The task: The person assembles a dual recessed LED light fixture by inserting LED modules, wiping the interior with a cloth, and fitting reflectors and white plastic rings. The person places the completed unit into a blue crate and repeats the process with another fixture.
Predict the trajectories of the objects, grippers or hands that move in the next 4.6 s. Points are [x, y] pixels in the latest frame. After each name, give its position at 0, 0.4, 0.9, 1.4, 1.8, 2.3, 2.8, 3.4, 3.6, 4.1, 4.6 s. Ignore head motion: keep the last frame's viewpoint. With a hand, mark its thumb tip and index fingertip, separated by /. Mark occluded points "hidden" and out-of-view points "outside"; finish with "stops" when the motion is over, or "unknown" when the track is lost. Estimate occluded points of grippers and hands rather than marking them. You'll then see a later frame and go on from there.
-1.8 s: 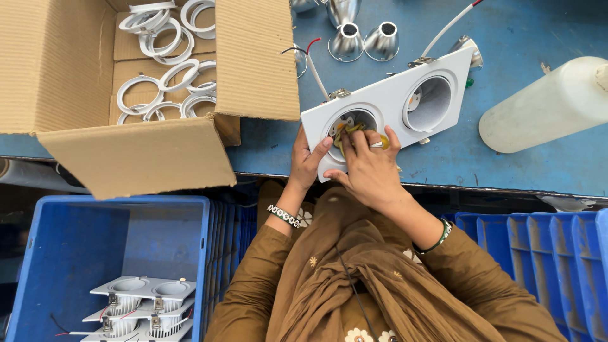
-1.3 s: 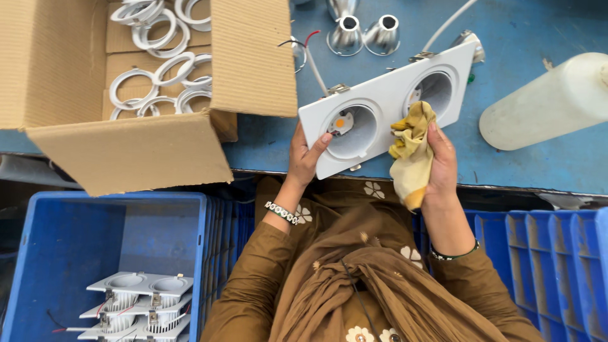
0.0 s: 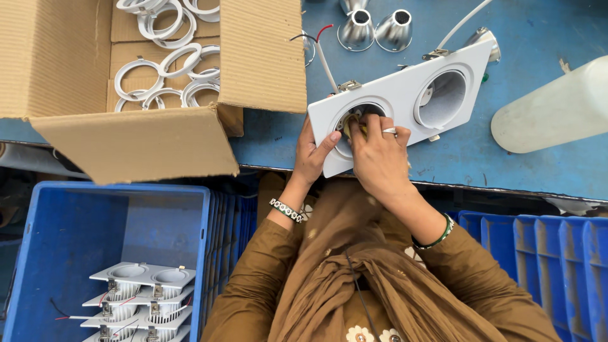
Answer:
yellow cloth: [353, 126] [353, 125] [351, 125] [351, 127] [352, 125] [349, 135] [352, 123] [358, 120] [357, 123] [344, 143] [439, 112]
right hand: [354, 141]/[353, 122] [356, 140]/[354, 121] [363, 141]/[350, 124] [366, 141]/[351, 125] [362, 138]/[352, 120] [357, 143]/[349, 128] [356, 137]/[345, 126] [365, 136]/[360, 118] [363, 137]/[358, 121] [362, 151]/[351, 142] [444, 106]/[444, 97]

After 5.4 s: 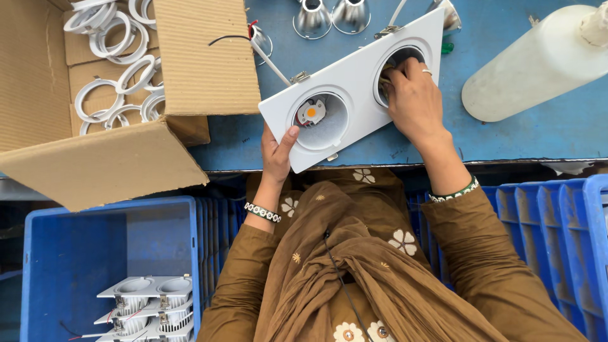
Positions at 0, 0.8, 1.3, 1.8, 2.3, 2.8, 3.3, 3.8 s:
yellow cloth: [387, 85] [391, 75] [390, 74] [413, 98] [397, 76] [404, 70] [392, 83] [396, 75]
right hand: [391, 88]/[389, 80] [398, 91]/[384, 84] [400, 91]/[388, 88] [410, 80]/[394, 70] [395, 97]/[377, 95] [402, 88]/[392, 76] [398, 100]/[382, 97] [405, 84]/[392, 82]

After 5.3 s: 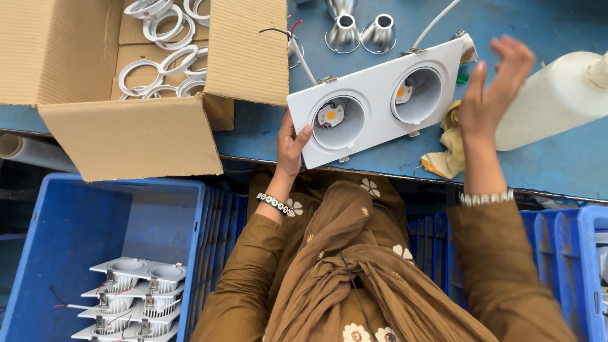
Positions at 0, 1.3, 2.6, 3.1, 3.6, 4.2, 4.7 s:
white dual recessed light fixture: [377, 104] [378, 90] [369, 93] [369, 93] [369, 93] [369, 95] [374, 100]
silver reflector cone: [465, 47] [346, 112] [341, 118] [341, 118] [340, 116] [339, 119] [341, 121]
left hand: [311, 127]/[308, 102] [307, 106]/[317, 115] [329, 123]/[325, 101] [329, 121]/[329, 107] [329, 123]/[329, 107] [326, 122]/[325, 100] [327, 119]/[326, 106]
right hand: [477, 71]/[489, 51] [341, 140]/[337, 112] [352, 145]/[350, 127] [353, 144]/[348, 129] [353, 146]/[348, 128] [346, 152]/[347, 133] [342, 151]/[345, 137]

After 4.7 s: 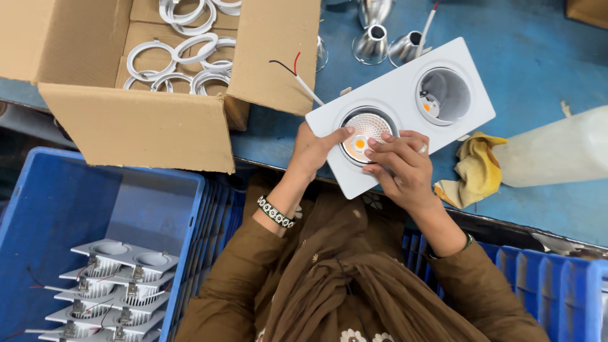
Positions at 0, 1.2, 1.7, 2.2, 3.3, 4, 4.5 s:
white dual recessed light fixture: [403, 116] [395, 119] [401, 121] [391, 113] [391, 113] [398, 121] [398, 121]
silver reflector cone: [406, 48] [406, 48] [431, 27] [570, 94] [526, 111] [456, 95] [463, 86]
left hand: [350, 130]/[349, 114] [317, 148]/[329, 128] [326, 150]/[337, 130] [316, 147]/[328, 126] [316, 144]/[328, 121] [428, 84]/[417, 53] [420, 90]/[430, 54]
right hand: [362, 167]/[368, 153] [441, 30]/[444, 13] [423, 31]/[431, 6] [530, 142]/[533, 98] [500, 127]/[532, 88] [435, 122]/[467, 91] [436, 123]/[462, 88]

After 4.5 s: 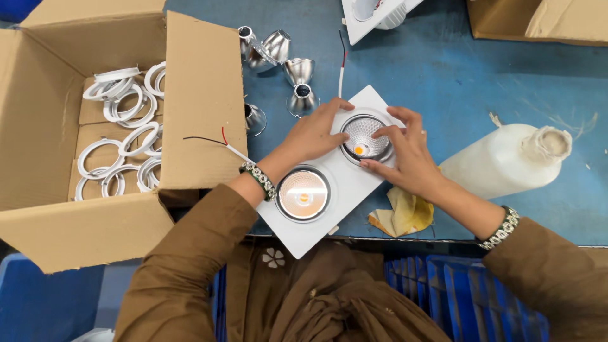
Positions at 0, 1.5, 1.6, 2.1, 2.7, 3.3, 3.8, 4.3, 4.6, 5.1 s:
left hand: [347, 138]/[348, 106] [346, 146]/[346, 109] [346, 147]/[346, 109] [348, 140]/[344, 108] [346, 143]/[338, 105] [348, 140]/[338, 103] [351, 135]/[339, 99] [353, 136]/[339, 99] [356, 117]/[338, 96] [345, 133]/[340, 98]
right hand: [364, 165]/[377, 133] [373, 170]/[373, 148] [374, 170]/[373, 149] [377, 172]/[374, 150] [377, 171]/[382, 158] [379, 169]/[381, 159] [379, 171]/[379, 156] [380, 171]/[382, 158] [380, 176]/[380, 159] [380, 171]/[382, 160]

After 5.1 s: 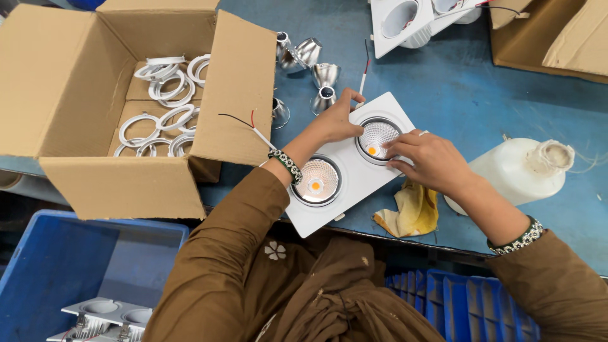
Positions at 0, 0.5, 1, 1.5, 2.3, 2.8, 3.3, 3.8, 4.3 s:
white plastic ring: hidden hidden hidden hidden hidden hidden hidden [171, 80] [362, 179]
left hand: [361, 132]/[359, 99] [365, 131]/[357, 103] [367, 128]/[358, 102] [367, 128]/[357, 102] [372, 115]/[356, 102] [181, 80]/[176, 84] [156, 136]/[152, 132] [180, 94]/[188, 85] [332, 187]/[355, 175]
right hand: [388, 167]/[391, 157] [389, 167]/[391, 157] [390, 166]/[390, 154] [388, 165]/[389, 152] [390, 165]/[398, 155] [390, 165]/[394, 157] [394, 161]/[396, 154] [390, 152]/[391, 145] [413, 151]/[376, 154]

